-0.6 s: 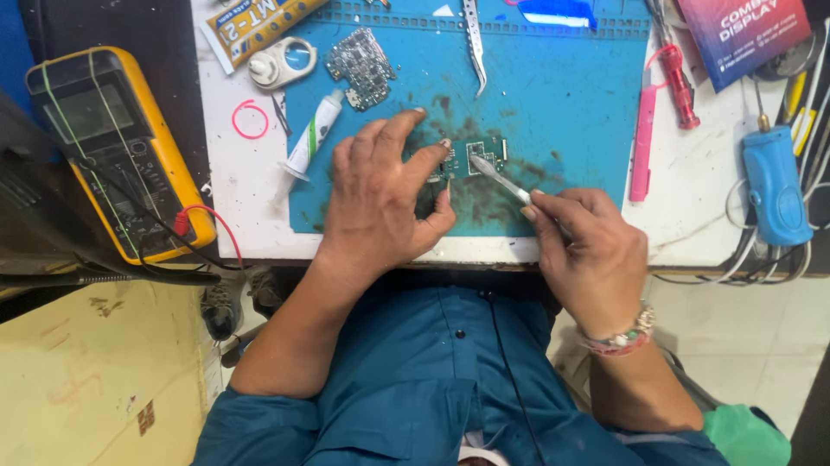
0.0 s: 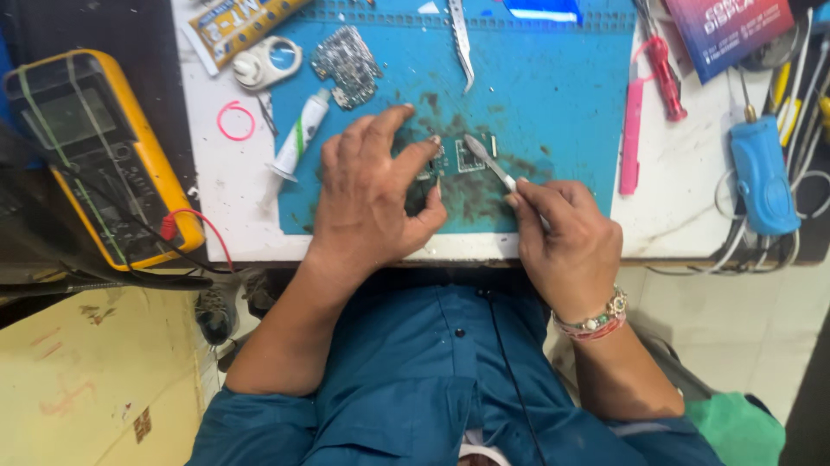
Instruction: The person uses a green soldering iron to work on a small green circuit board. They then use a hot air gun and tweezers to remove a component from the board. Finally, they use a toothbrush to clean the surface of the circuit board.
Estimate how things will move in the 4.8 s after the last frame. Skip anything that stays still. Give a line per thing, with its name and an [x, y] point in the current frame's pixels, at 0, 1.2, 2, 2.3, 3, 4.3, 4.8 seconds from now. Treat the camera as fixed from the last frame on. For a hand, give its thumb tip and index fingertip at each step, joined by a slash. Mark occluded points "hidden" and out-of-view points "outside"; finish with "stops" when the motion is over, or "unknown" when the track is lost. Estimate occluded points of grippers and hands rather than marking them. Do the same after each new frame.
clear-handled toothbrush: [517, 190] [520, 208] [525, 212] [519, 210] [518, 210] [527, 188] [510, 184]
right hand: [518, 202]/[524, 191] [514, 210]/[522, 198] [518, 214]/[523, 203] [515, 211]/[523, 202] [516, 216]/[522, 205] [529, 200]/[540, 182] [517, 197]/[516, 173]

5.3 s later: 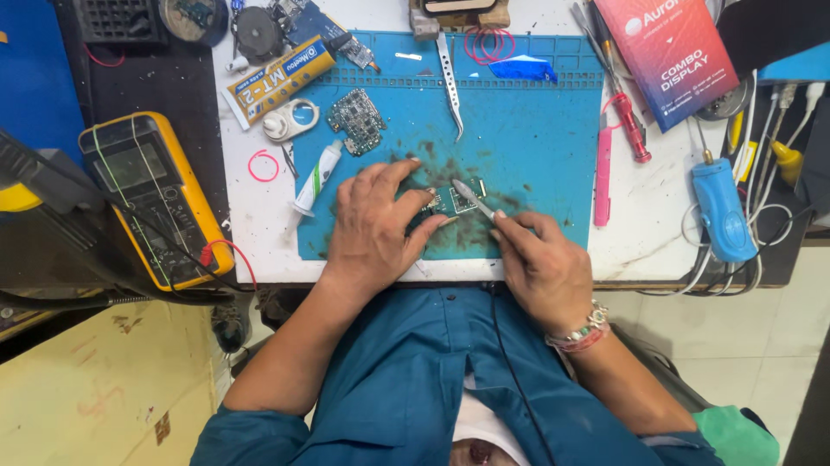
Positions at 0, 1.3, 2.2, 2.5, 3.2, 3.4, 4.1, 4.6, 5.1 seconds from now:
clear-handled toothbrush: [499, 220] [503, 229] [585, 125] [588, 137] stops
curved metal tweezers: [450, 85] [450, 85] [450, 85] [450, 82] [515, 272] [521, 273] [527, 237] [517, 230] [513, 227]
left hand: [441, 224]/[430, 194] [439, 221]/[429, 189] [443, 223]/[433, 191] [443, 228]/[429, 190] [457, 271]/[457, 239] [454, 261]/[447, 250] [445, 221]/[441, 182] stops
right hand: [500, 241]/[501, 219] [503, 242]/[501, 221] [519, 137]/[531, 122] [441, 114]/[464, 75] [489, 270]/[504, 251] [508, 273]/[518, 254] [505, 230]/[513, 216] [492, 224]/[502, 213] [489, 222]/[497, 212]

